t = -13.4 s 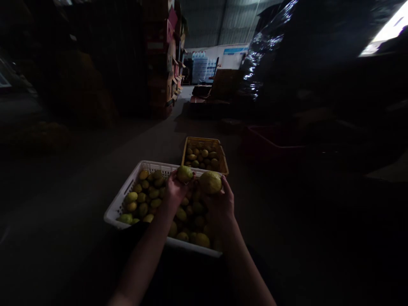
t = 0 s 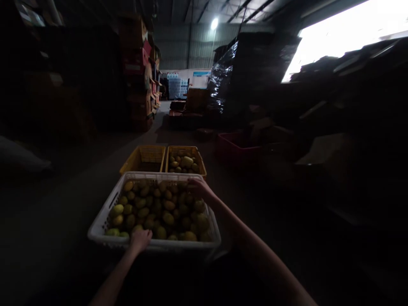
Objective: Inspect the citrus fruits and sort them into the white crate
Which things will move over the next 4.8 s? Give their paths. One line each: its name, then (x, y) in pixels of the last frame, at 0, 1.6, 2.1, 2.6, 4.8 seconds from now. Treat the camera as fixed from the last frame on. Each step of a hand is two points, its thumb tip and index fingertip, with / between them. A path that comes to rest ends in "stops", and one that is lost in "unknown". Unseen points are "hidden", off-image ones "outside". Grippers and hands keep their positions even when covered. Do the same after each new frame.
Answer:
bumpy yellow citrus fruit: hidden (204, 196) (210, 195) (212, 178) (182, 179)
small yellow lemon: hidden hidden (190, 240) (176, 172) hidden
left hand: (149, 231)/(150, 237) (199, 180)/(198, 185) (198, 247)/(192, 236) (168, 158)/(180, 165) unknown
right hand: (189, 178)/(189, 180) (205, 184)/(199, 188) (211, 189)/(207, 190) (216, 174)/(209, 175) (172, 187)/(184, 173)

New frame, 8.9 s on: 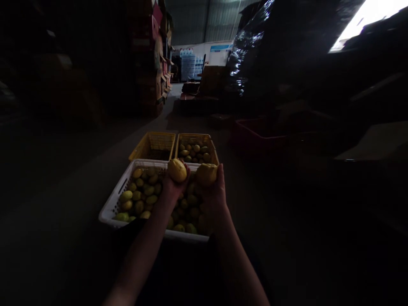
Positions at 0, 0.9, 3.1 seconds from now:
bumpy yellow citrus fruit: (207, 175) (206, 177) (187, 180)
small yellow lemon: (177, 171) (172, 169) (155, 172)
left hand: (173, 165)/(175, 160) (166, 163)/(179, 158) (150, 166)/(157, 158)
right hand: (219, 163)/(207, 165) (216, 166)/(208, 167) (192, 168)/(188, 167)

